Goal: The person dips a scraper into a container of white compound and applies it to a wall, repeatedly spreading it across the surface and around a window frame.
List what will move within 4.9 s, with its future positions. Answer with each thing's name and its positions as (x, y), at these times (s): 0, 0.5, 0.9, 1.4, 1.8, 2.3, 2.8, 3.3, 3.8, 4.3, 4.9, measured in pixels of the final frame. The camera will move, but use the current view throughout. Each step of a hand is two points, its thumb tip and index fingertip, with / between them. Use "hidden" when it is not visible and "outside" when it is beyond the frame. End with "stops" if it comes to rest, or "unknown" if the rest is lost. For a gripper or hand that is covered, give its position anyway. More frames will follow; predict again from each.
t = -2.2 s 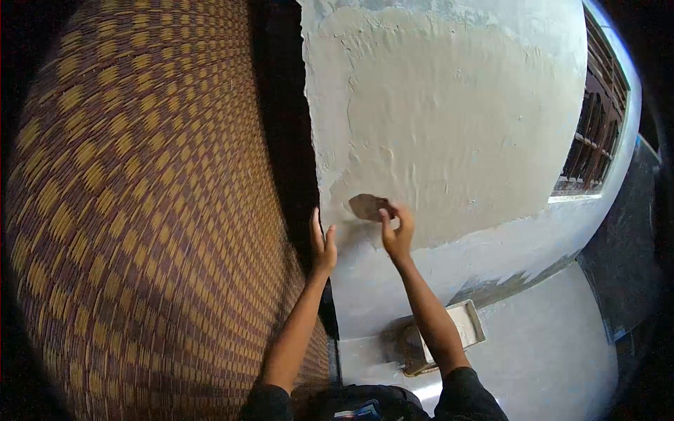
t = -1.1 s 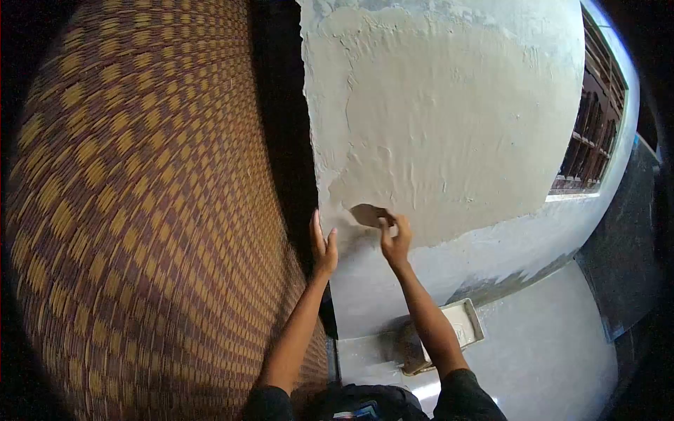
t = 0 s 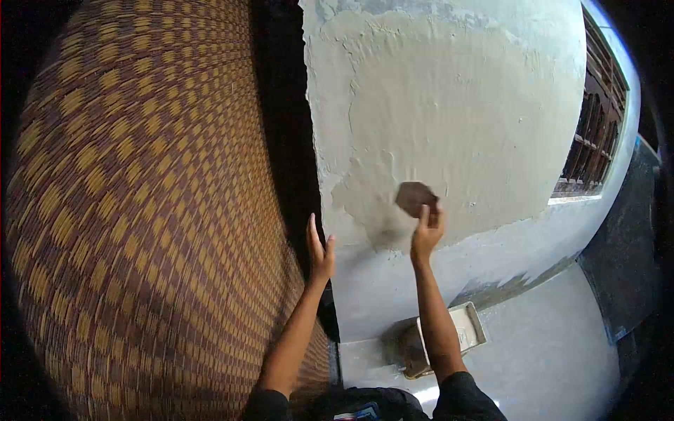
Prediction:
red putty scraper: (416, 199) (411, 197) (443, 199) (433, 193) (452, 186) (431, 192) (475, 175) (466, 243) (472, 306) (466, 329) (461, 350)
left hand: (333, 235)/(313, 214) (336, 235)/(315, 214) (334, 235)/(312, 214) (337, 238)/(312, 216) (341, 241)/(317, 218) (342, 244)/(316, 224) (375, 268)/(351, 249) (411, 284)/(393, 266) (449, 316)/(435, 305) (444, 353)/(432, 348) (436, 367)/(424, 363)
right hand: (421, 207)/(423, 203) (420, 207)/(423, 200) (445, 207)/(447, 202) (438, 203)/(440, 197) (449, 195)/(450, 192) (425, 201)/(430, 193) (480, 182)/(481, 178) (474, 245)/(473, 242) (478, 307)/(474, 306) (471, 328)/(469, 327) (464, 352)/(458, 352)

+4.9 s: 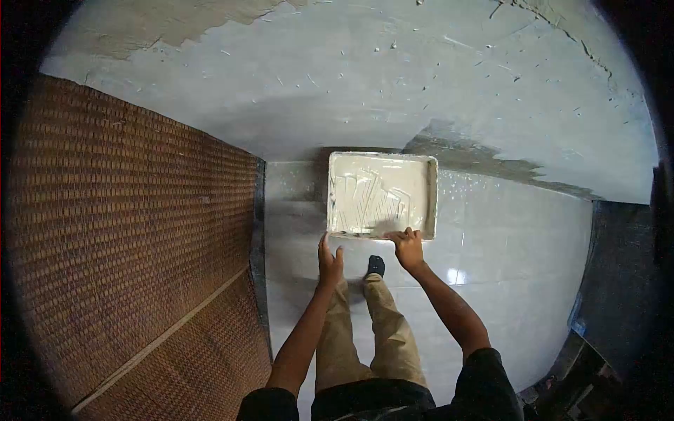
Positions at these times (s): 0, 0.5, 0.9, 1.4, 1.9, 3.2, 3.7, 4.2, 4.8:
red putty scraper: (394, 235) (386, 223) (394, 223) (416, 223) (402, 192) (69, 61) (72, 60) (83, 50) (104, 56)
left hand: (340, 247)/(326, 232) (331, 250)/(316, 237) (320, 257)/(307, 244) (309, 256)/(295, 240) (238, 219)/(222, 193) (60, 87)/(60, 70) (65, 79)/(66, 60) unknown
right hand: (396, 240)/(388, 235) (393, 223)/(387, 218) (400, 220)/(392, 216) (419, 218)/(414, 214) (415, 197)/(401, 183) (65, 94)/(71, 80) (75, 87)/(67, 67) (90, 73)/(75, 54) (115, 73)/(97, 58)

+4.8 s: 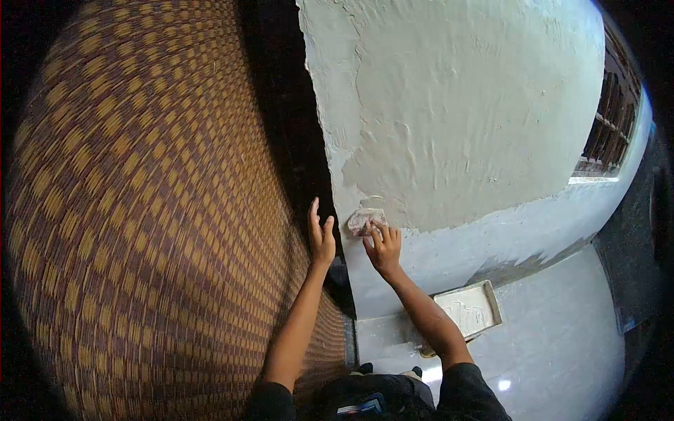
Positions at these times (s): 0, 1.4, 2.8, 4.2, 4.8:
red putty scraper: (365, 222) (374, 209) (430, 180) (391, 192) (438, 185)
right hand: (368, 237)/(369, 222) (391, 210)/(395, 204) (437, 188)/(440, 183) (410, 195)/(408, 185) (452, 188)/(454, 179)

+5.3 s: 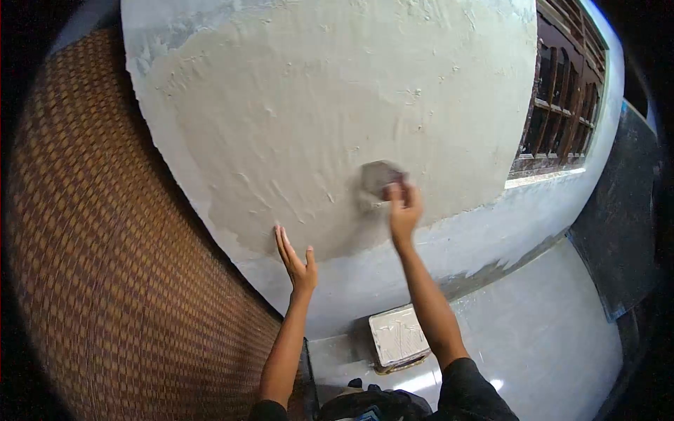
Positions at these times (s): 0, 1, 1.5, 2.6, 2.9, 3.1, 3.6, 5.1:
red putty scraper: (383, 180) (484, 156) (449, 258) (428, 343) (427, 345) (427, 344) (428, 341) (477, 240)
left hand: (308, 247)/(281, 228) (405, 245)/(381, 228) (417, 279)/(403, 265) (393, 351)/(382, 345) (391, 349)/(380, 343) (388, 351)/(378, 345) (384, 357)/(372, 352) (441, 249)/(436, 230)
right hand: (395, 186)/(396, 181) (488, 162)/(488, 159) (455, 256)/(452, 253) (432, 342)/(426, 341) (431, 345)/(426, 345) (429, 343)/(426, 343) (431, 339)/(427, 339) (486, 240)/(477, 230)

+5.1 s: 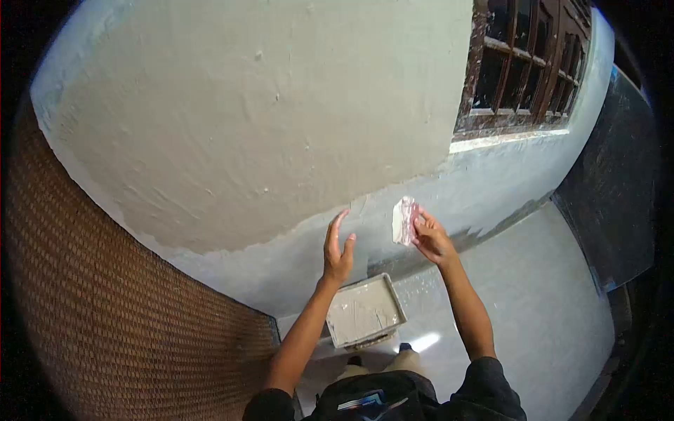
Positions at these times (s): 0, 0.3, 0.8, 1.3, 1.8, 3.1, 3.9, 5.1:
red putty scraper: (406, 221) (448, 122) outside outside outside outside outside (469, 10)
left hand: (352, 235)/(345, 212) (381, 154)/(371, 124) outside outside stops
right hand: (417, 222)/(408, 208) (464, 129)/(454, 114) (508, 3)/outside outside (488, 18)/(480, 4) unknown

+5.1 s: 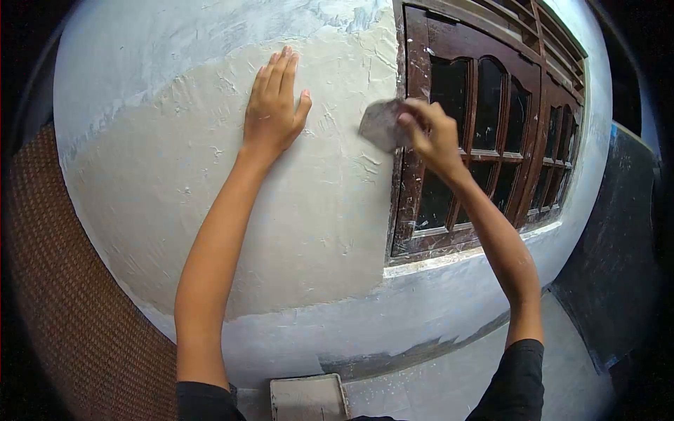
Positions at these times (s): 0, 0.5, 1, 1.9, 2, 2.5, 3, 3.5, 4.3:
red putty scraper: (385, 125) (397, 134) (397, 109) (396, 104) (418, 95) (414, 46) (392, 96) (386, 124) (381, 175)
right hand: (404, 120)/(403, 104) (414, 130)/(418, 118) (419, 109)/(422, 97) (412, 104)/(412, 97) (433, 94)/(431, 89) (431, 47)/(435, 39) (405, 84)/(401, 71) (398, 110)/(393, 98) (395, 171)/(394, 158)

